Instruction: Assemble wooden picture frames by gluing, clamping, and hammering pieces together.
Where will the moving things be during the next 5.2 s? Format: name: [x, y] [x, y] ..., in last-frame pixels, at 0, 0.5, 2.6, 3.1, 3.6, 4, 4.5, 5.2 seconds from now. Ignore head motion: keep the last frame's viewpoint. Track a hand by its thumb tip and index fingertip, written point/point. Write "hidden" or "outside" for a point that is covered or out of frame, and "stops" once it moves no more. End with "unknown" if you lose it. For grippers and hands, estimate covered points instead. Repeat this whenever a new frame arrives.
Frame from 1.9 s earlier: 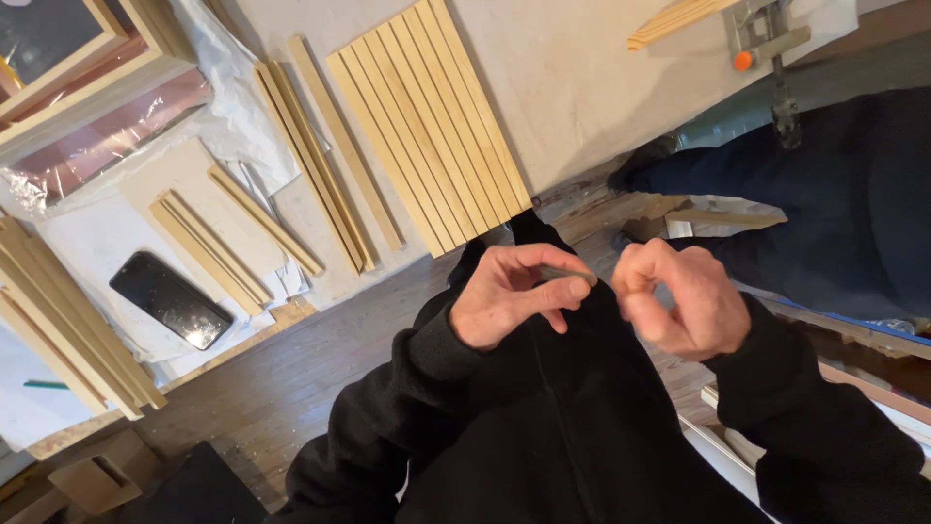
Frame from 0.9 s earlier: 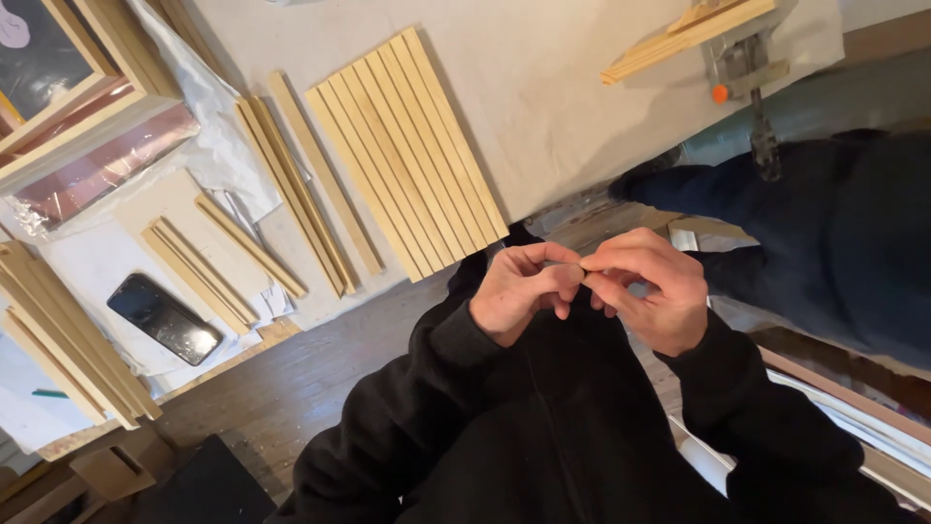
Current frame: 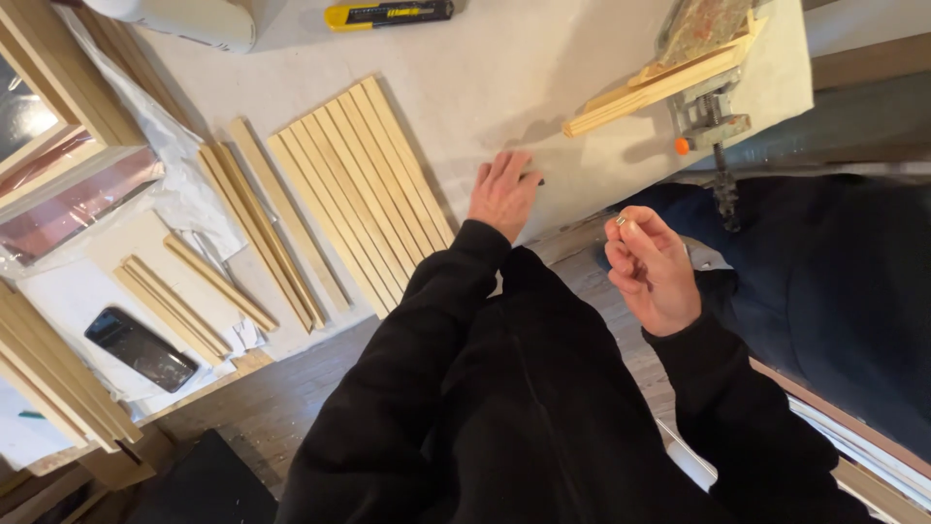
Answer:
strip of metal staples: [541, 180] [598, 167] stops
left hand: [529, 188]/[537, 178] [587, 241]/[590, 229] [930, 67]/outside [924, 66]/outside outside outside [929, 65]/outside [924, 65]/[928, 60]
right hand: [627, 225]/[622, 219] [612, 239]/[608, 233] unknown

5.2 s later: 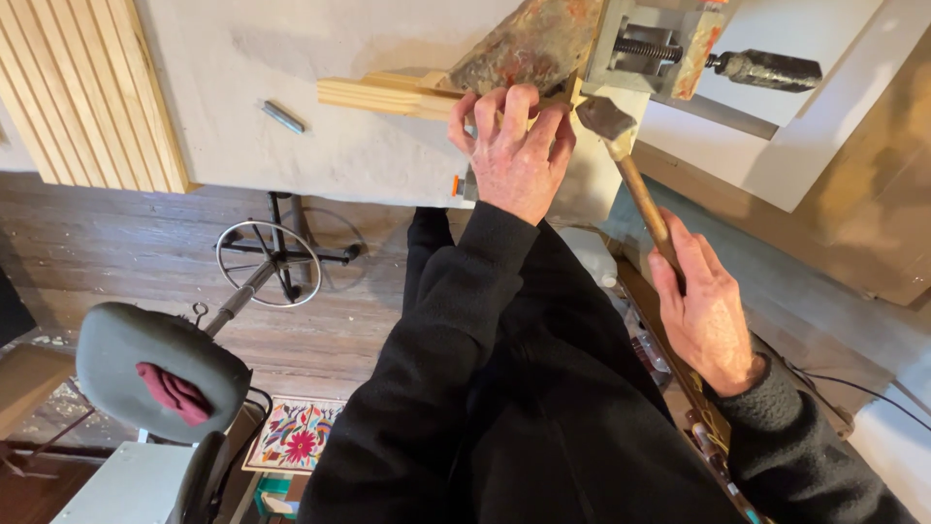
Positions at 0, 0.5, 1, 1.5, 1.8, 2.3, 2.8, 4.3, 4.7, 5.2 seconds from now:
wooden-handled hammer: [630, 172] [624, 177] [660, 186] [647, 171] [621, 148] [659, 185] [619, 151] hidden hidden hidden
black clamp screw handle: [768, 70] [768, 70] [768, 70] [768, 70] [768, 70] [768, 70] [768, 70] [725, 80] [724, 72] [741, 59]
left hand: [562, 124]/[557, 118] [564, 123]/[557, 111] [554, 119]/[546, 86] [551, 131]/[526, 19] [546, 129]/[528, 21] [551, 120]/[525, 15] [552, 116]/[527, 8] [487, 252]/[479, 255] [446, 241]/[463, 244] [470, 248]/[465, 240]
right hand: [655, 259]/[663, 211] [653, 253]/[660, 208] [674, 268]/[687, 220] [658, 269]/[672, 261] [646, 255]/[664, 252] [646, 261]/[661, 255] [647, 241]/[665, 239] [707, 73]/[711, 68] [741, 51]/[722, 86] [771, 51]/[754, 63]

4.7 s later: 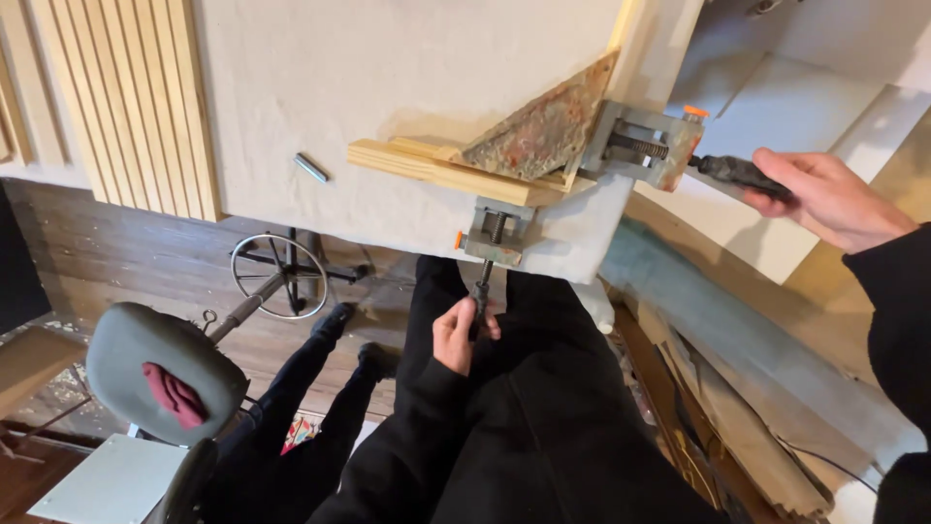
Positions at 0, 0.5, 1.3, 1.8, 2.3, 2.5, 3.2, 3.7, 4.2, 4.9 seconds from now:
paint-stained triangular plate: [550, 131] [550, 131] [550, 131] [577, 123] outside stops
L-shaped wooden frame half: [570, 178] [570, 178] [570, 178] [570, 178] [583, 162] [517, 197] outside outside outside outside
black clamp screw handle: [745, 176] [760, 169] [793, 150] hidden hidden hidden [347, 165] hidden hidden hidden
left hand: [471, 302]/[487, 306] [494, 313]/[490, 303] [549, 188]/[504, 117] [569, 175]/[521, 78] [521, 211]/[518, 135] [461, 210]/[456, 168] [57, 214]/outside outside outside [35, 189]/outside
right hand: [762, 158]/[743, 184] [789, 163]/[774, 169] [829, 157]/[872, 120] [680, 80]/[702, 60] [620, 10]/outside [559, 4]/outside [123, 201]/[132, 138] outside outside [158, 72]/[194, 91]

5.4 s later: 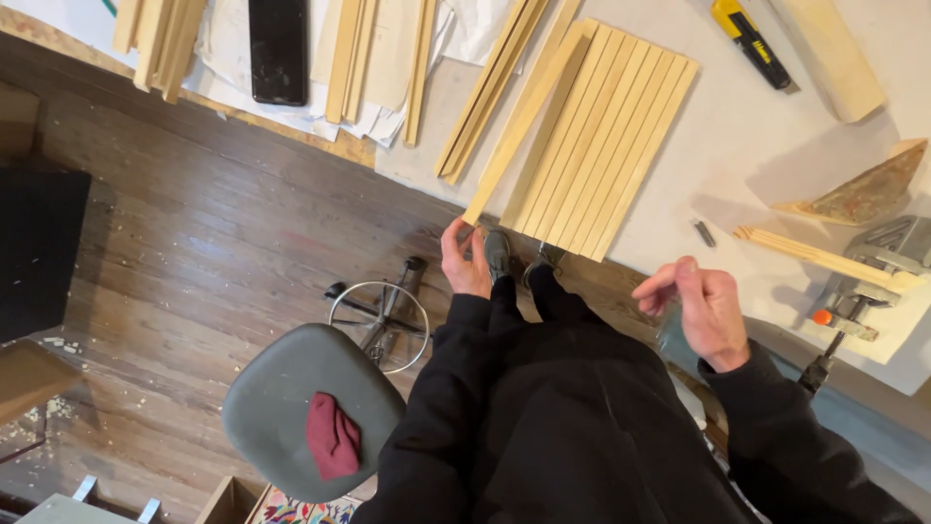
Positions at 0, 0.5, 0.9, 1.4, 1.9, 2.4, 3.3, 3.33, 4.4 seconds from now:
L-shaped wooden frame half: [521, 128] [545, 131] [556, 131] [541, 135] [525, 181] stops
yellow and black utility knife: [751, 41] [751, 41] [751, 41] [751, 41] [751, 41] [751, 41] [751, 41] [751, 41] [912, 307]
left hand: [478, 231]/[464, 219] [496, 230]/[482, 218] [522, 217]/[511, 198] [499, 240]/[493, 226] [605, 191]/[579, 131] [660, 256]/[672, 204] [657, 283]/[642, 234] [663, 294]/[642, 244] [752, 308]/[745, 282]
right hand: [685, 262]/[645, 299] [654, 282]/[625, 307] [653, 284]/[630, 295] [649, 292]/[636, 291] [654, 309]/[647, 302] [676, 321]/[666, 316] [704, 340]/[683, 257] [716, 329]/[696, 251] [813, 351]/[826, 316]

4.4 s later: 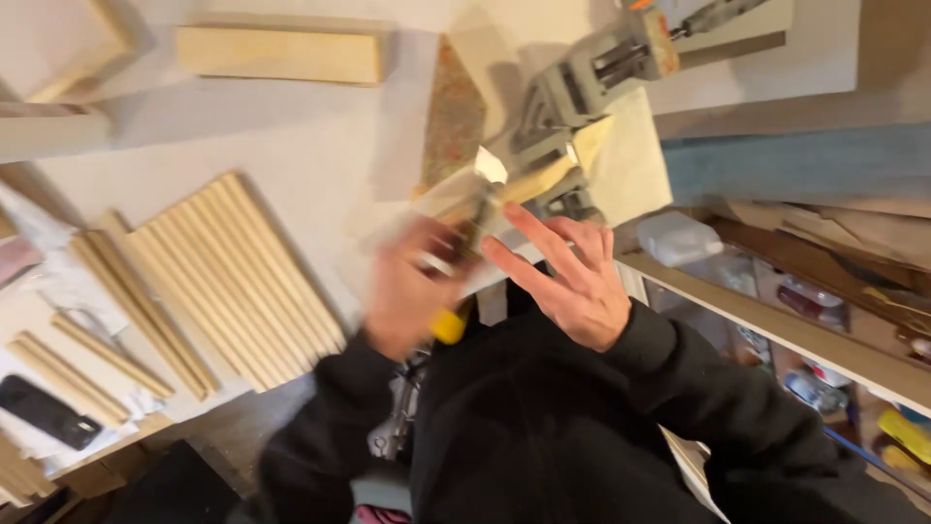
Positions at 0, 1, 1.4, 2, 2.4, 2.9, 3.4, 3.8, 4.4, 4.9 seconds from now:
yellow and black utility knife: [463, 262] [675, 200] [689, 168] [698, 171] [701, 175] [716, 201] [330, 178] [153, 66] [53, 128] [53, 128]
long wooden strip: [163, 291] [163, 291] [163, 291] [163, 291] [163, 291] [163, 291] [163, 291] [163, 291] [93, 245] [52, 265]
left hand: [471, 256]/[456, 225] [573, 205]/[583, 164] [576, 203]/[584, 164] [574, 204]/[583, 165] [573, 207]/[583, 169] [609, 238]/[601, 229] [288, 382]/[316, 390] [162, 325]/[131, 327] [196, 301]/[169, 297] [180, 318]/[142, 304]
right hand: [533, 278]/[498, 247] [633, 170]/[625, 147] [643, 170]/[636, 148] [642, 171]/[637, 147] [637, 178]/[652, 160] [661, 213]/[666, 190] [354, 183]/[350, 131] [211, 69]/[174, 31] [164, 206]/[154, 196] [126, 272]/[120, 257]

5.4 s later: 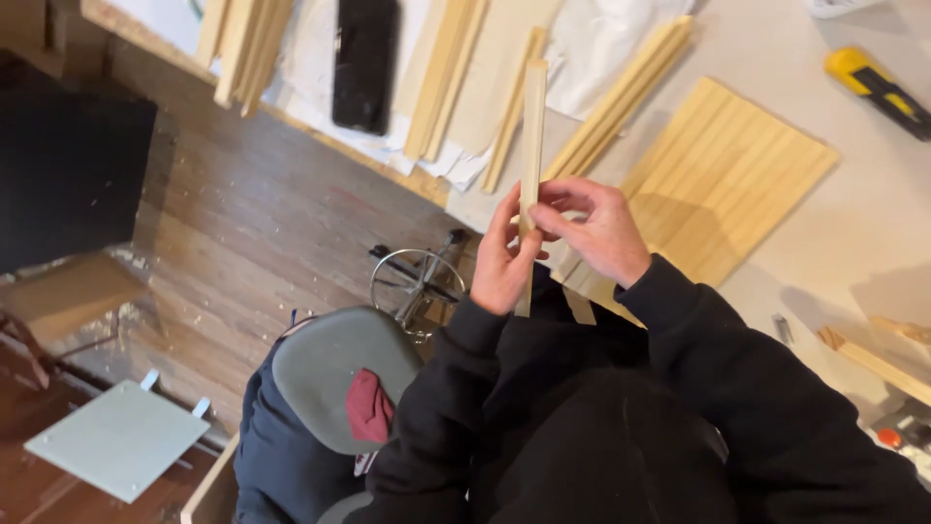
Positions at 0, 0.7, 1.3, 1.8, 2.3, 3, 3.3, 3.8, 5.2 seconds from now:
long wooden strip: [529, 186] [452, 194] [629, 218] [733, 238] [806, 288] [798, 353] [784, 349] [789, 349] [738, 325]
short wooden strip: [512, 111] [538, 101] [648, 244] [714, 278] [773, 285] [806, 326] [797, 324] [785, 310] [742, 282]
left hand: [538, 237]/[521, 185] [466, 222]/[467, 205] [626, 238]/[638, 226] [690, 285]/[706, 267] [706, 315]/[739, 271] [774, 349]/[877, 342] [762, 347]/[862, 339] [772, 356]/[840, 329] [723, 320]/[766, 289]
right hand: [539, 211]/[536, 193] [537, 157]/[515, 143] [657, 315]/[627, 290] [759, 256]/[761, 232] [836, 280]/[850, 244] [868, 343]/[876, 312] [861, 340]/[888, 305] [851, 331]/[865, 298] [794, 297]/[805, 267]

